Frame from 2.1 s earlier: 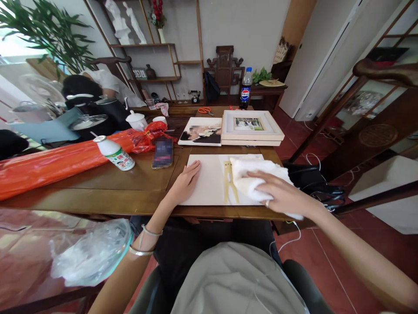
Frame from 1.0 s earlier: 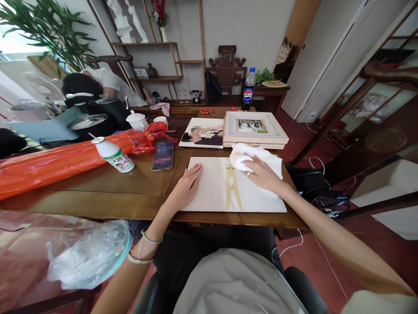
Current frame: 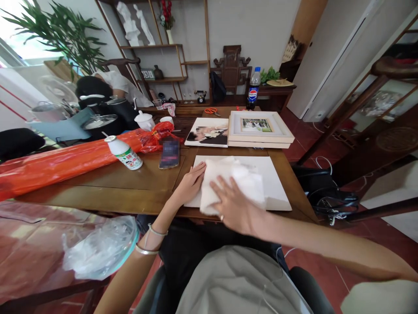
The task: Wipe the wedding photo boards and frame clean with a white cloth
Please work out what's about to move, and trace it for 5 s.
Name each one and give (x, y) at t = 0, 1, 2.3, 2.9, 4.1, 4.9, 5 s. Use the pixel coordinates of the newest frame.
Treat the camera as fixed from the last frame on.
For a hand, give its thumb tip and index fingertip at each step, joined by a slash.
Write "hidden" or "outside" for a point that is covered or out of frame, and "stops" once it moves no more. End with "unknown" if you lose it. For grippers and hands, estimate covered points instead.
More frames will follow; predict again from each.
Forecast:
white cloth: (232, 182) (232, 180) (254, 188) (242, 202) (256, 162) (261, 162) (264, 171)
right hand: (220, 213)/(210, 206) (226, 199)/(212, 188) (265, 210)/(241, 207) (241, 240)/(225, 229) (248, 175)/(241, 169) (262, 177)/(255, 179) (270, 189)/(258, 191)

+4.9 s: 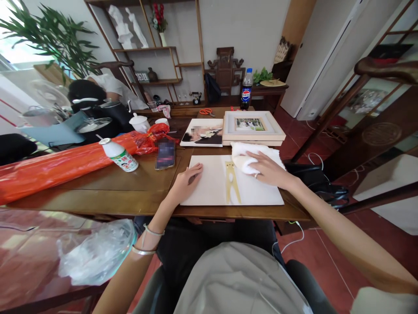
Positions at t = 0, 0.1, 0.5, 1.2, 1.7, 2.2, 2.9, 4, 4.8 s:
white cloth: (255, 160) (257, 168) (260, 181) (265, 193) (256, 171) (256, 173) (251, 186) (229, 166) (225, 173)
right hand: (256, 174)/(249, 176) (263, 185)/(253, 188) (278, 199)/(263, 205) (277, 217)/(260, 218) (262, 192)/(251, 194) (250, 191)/(257, 190) (248, 206)/(235, 203) (212, 181)/(208, 175) (210, 186)/(203, 178)

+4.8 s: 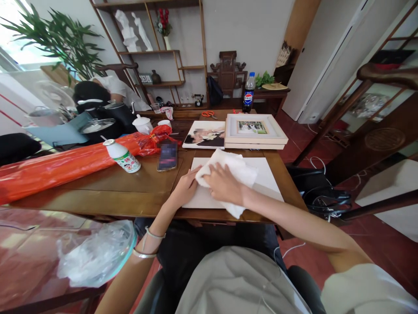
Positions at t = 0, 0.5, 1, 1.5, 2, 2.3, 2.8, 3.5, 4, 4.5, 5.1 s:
white cloth: (227, 176) (234, 189) (209, 161) (269, 149) (261, 192) (256, 170) (266, 200) (258, 177) (260, 175) (251, 202) (239, 171)
right hand: (212, 188)/(206, 181) (224, 193)/(211, 187) (203, 166)/(190, 162) (273, 160)/(256, 156) (274, 214)/(250, 214) (261, 186)/(250, 186) (295, 224)/(272, 227) (269, 199)/(253, 199) (249, 192)/(248, 188) (264, 229)/(246, 233) (231, 189)/(221, 183)

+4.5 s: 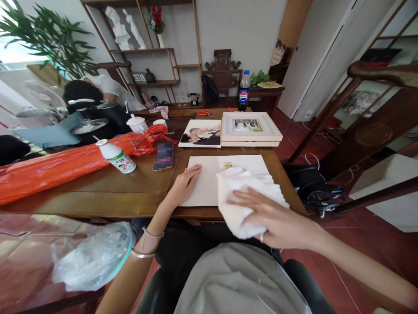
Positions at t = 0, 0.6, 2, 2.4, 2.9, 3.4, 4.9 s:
white cloth: (247, 198) (235, 169) (226, 168) (214, 198) (226, 168) (221, 188) (256, 165)
right hand: (260, 224)/(243, 229) (227, 186)/(217, 181) (210, 179)/(204, 171) (196, 229)/(190, 219) (212, 183)/(204, 175) (221, 210)/(204, 202) (254, 180)/(245, 177)

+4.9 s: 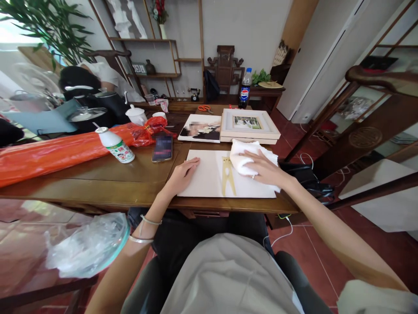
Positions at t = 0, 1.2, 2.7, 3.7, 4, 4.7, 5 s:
white cloth: (253, 160) (253, 160) (229, 159) (216, 174) (219, 178) (219, 181) (217, 143)
right hand: (251, 174)/(242, 172) (247, 173)/(242, 172) (211, 168)/(208, 164) (201, 194)/(193, 187) (208, 196)/(199, 187) (219, 197)/(201, 194) (221, 154)/(206, 145)

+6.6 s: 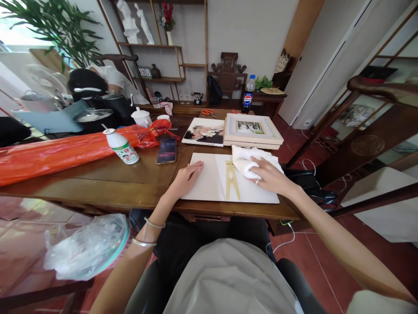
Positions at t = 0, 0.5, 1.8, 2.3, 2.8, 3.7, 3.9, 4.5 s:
white cloth: (253, 163) (260, 184) (263, 182) (254, 166) (256, 194) (251, 180) (252, 165) (244, 175)
right hand: (255, 179)/(249, 175) (260, 203)/(254, 202) (267, 197)/(254, 195) (247, 176)/(246, 176) (255, 213)/(251, 217) (270, 199)/(250, 198) (261, 180)/(243, 183) (249, 194)/(238, 193)

